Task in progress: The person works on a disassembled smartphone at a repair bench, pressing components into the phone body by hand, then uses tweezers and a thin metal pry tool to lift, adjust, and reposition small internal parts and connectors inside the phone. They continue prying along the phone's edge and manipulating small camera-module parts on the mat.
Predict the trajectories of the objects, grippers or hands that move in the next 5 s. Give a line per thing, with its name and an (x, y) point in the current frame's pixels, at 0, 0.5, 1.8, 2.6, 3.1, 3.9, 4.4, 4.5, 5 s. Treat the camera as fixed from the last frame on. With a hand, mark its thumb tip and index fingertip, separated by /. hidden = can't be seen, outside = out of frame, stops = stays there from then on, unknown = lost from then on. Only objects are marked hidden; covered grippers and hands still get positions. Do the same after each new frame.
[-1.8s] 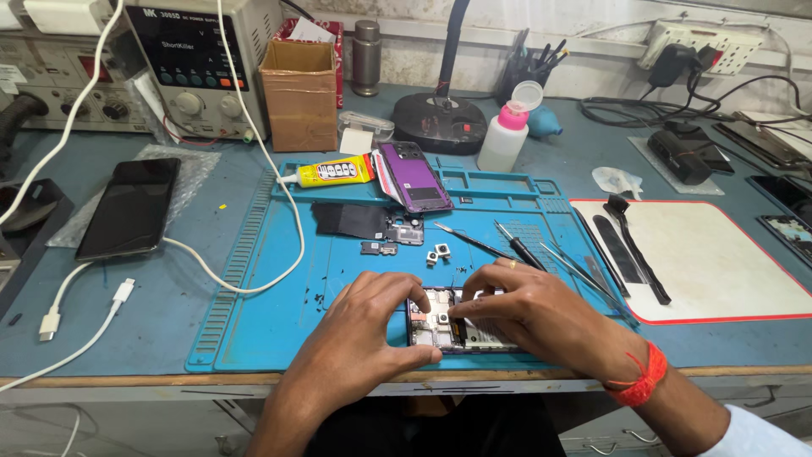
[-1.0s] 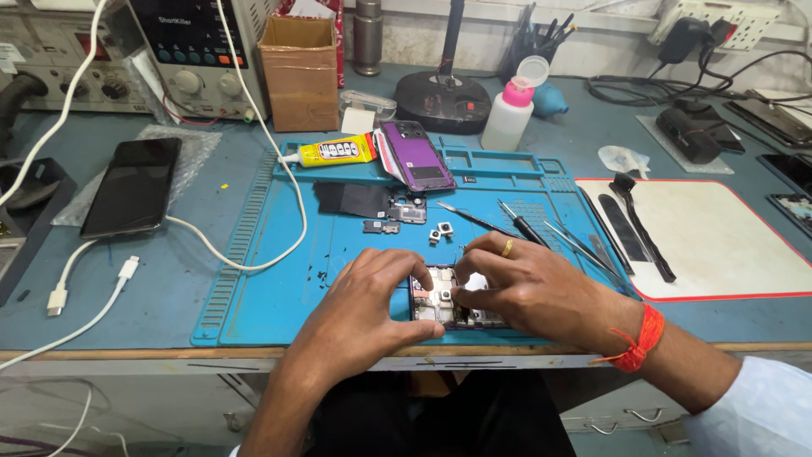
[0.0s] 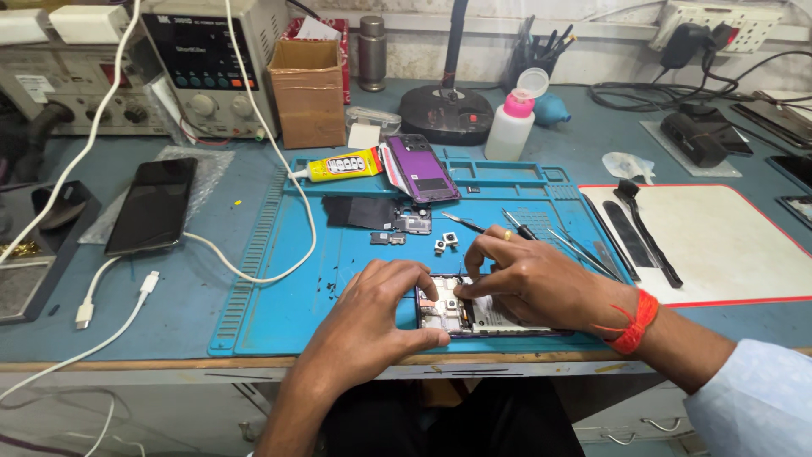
right hand: (496, 301)/(458, 297) (479, 317)/(455, 301) (484, 312)/(454, 300) (480, 295)/(455, 288) (479, 292)/(450, 284) (475, 297)/(445, 292) (486, 284)/(445, 285) (487, 284)/(446, 286) (480, 292)/(450, 290)

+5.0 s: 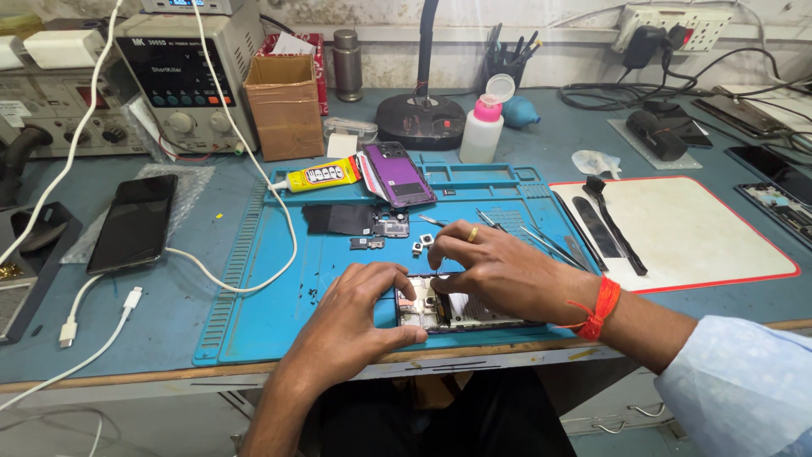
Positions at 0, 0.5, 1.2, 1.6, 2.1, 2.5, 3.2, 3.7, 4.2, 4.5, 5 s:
right hand: (462, 291)/(432, 290) (485, 307)/(439, 289) (479, 310)/(435, 312) (486, 314)/(440, 314) (477, 315)/(443, 317) (491, 321)/(447, 312) (482, 326)/(435, 326) (491, 316)/(443, 311) (480, 322)/(446, 321) (483, 324)/(448, 322) (487, 335)/(444, 315)

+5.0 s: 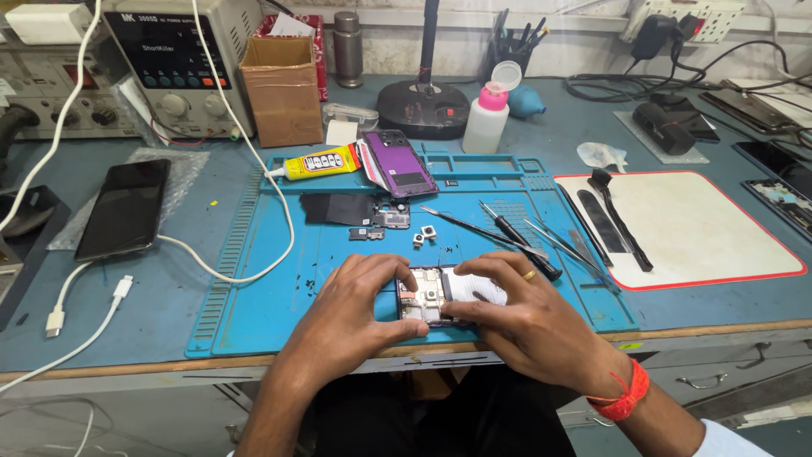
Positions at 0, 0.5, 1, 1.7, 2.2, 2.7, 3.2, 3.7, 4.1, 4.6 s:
left hand: (426, 335)/(405, 289) (427, 337)/(409, 287) (423, 333)/(405, 259) (406, 317)/(392, 212) (404, 289)/(408, 246) (408, 290)/(411, 250) (404, 314)/(415, 252) (411, 314)/(413, 255) (415, 315)/(414, 251) (426, 314)/(408, 240)
right hand: (487, 329)/(445, 308) (482, 335)/(444, 313) (478, 316)/(452, 290) (475, 297)/(479, 247) (474, 299)/(477, 255) (477, 299)/(482, 260) stops

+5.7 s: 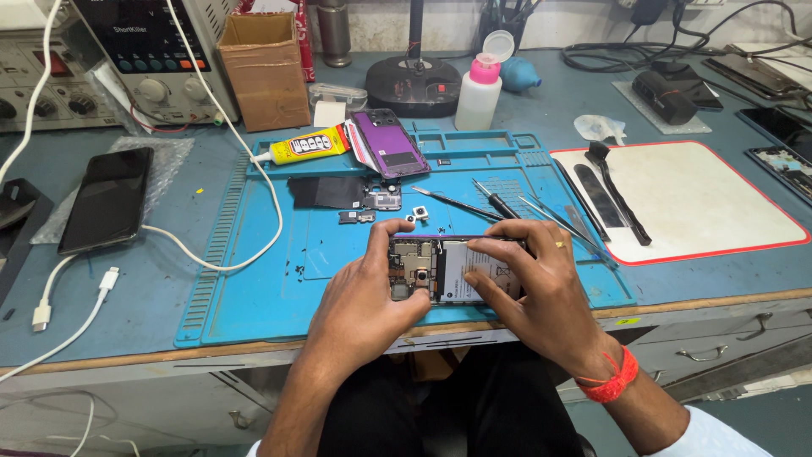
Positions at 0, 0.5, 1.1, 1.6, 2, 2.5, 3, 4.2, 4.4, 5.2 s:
left hand: (417, 300)/(400, 230) (429, 286)/(403, 227) (427, 291)/(403, 234) (426, 288)/(402, 237) (418, 285)/(407, 224) (418, 284)/(405, 225) (398, 267)/(404, 223) (391, 265)/(397, 220) (395, 259)/(406, 232) (394, 254)/(401, 254)

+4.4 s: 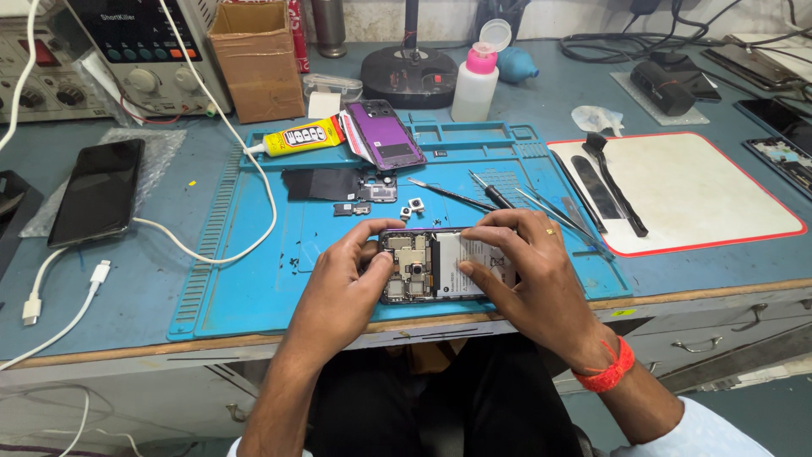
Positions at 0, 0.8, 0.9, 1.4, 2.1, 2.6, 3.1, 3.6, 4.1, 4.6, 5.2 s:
left hand: (391, 252)/(403, 225) (391, 247)/(397, 247) (392, 247)/(399, 244) (386, 288)/(407, 226) (393, 285)/(404, 221) (396, 295)/(407, 214) (397, 297)/(414, 217) (391, 283)/(400, 214) (392, 267)/(394, 220) (399, 244)/(400, 241) (404, 253)/(395, 234)
right hand: (462, 269)/(469, 234) (464, 271)/(471, 237) (464, 271)/(471, 237) (463, 270)/(469, 236) (464, 271)/(471, 237) (464, 271)/(470, 236) (463, 271)/(470, 238) (463, 271)/(470, 237) (463, 270)/(470, 237) (464, 271)/(470, 237) (470, 298)/(465, 242)

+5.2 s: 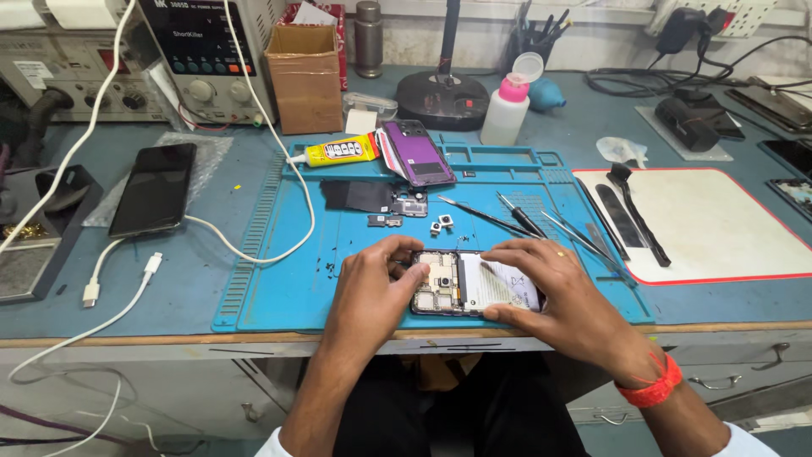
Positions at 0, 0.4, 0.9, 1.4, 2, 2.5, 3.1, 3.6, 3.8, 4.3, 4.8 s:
metal tweezers: (587, 245) (587, 245) (592, 241) (549, 205) (533, 212) (539, 212) (540, 217) stops
left hand: (426, 266)/(419, 247) (440, 308)/(432, 264) (445, 318)/(436, 263) (446, 260)/(442, 234) (441, 261)/(445, 258) (439, 254)/(438, 250) (444, 248)/(433, 250) (442, 263)/(429, 264) (442, 264)/(428, 261) (440, 265)/(425, 262) (435, 267)/(422, 262)
right hand: (488, 315)/(486, 259) (520, 303)/(517, 264) (610, 252)/(619, 252) (558, 189)/(561, 187) (512, 227)/(517, 216) (513, 227)/(521, 212) (517, 230)/(526, 213) (517, 232)/(526, 212) (517, 233)/(526, 213) (513, 233)/(520, 214) (513, 235)/(521, 217)

